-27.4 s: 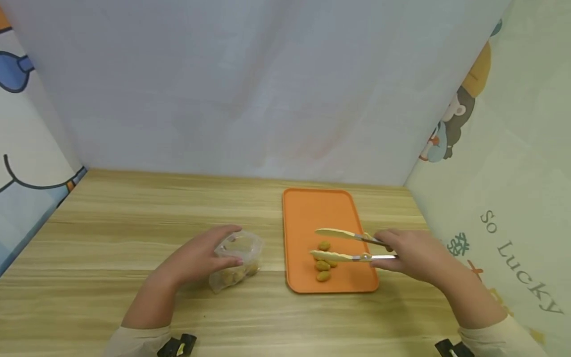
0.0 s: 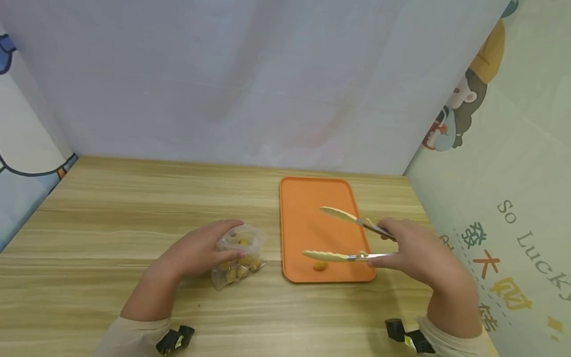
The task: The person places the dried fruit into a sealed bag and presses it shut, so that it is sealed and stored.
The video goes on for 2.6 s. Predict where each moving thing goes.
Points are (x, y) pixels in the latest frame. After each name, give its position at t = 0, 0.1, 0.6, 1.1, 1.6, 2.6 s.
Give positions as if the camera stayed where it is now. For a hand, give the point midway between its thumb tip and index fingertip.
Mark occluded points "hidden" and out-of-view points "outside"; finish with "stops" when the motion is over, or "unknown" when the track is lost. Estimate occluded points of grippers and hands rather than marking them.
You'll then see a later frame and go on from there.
yellow-tipped metal tongs: (353, 239) (356, 242) (366, 259) (363, 265) (362, 266) (353, 242)
yellow dried fruit: (320, 266) (320, 266) (320, 266) (320, 266) (325, 263) (315, 232)
right hand: (362, 246) (365, 249) (375, 263) (376, 270) (374, 271) (367, 249)

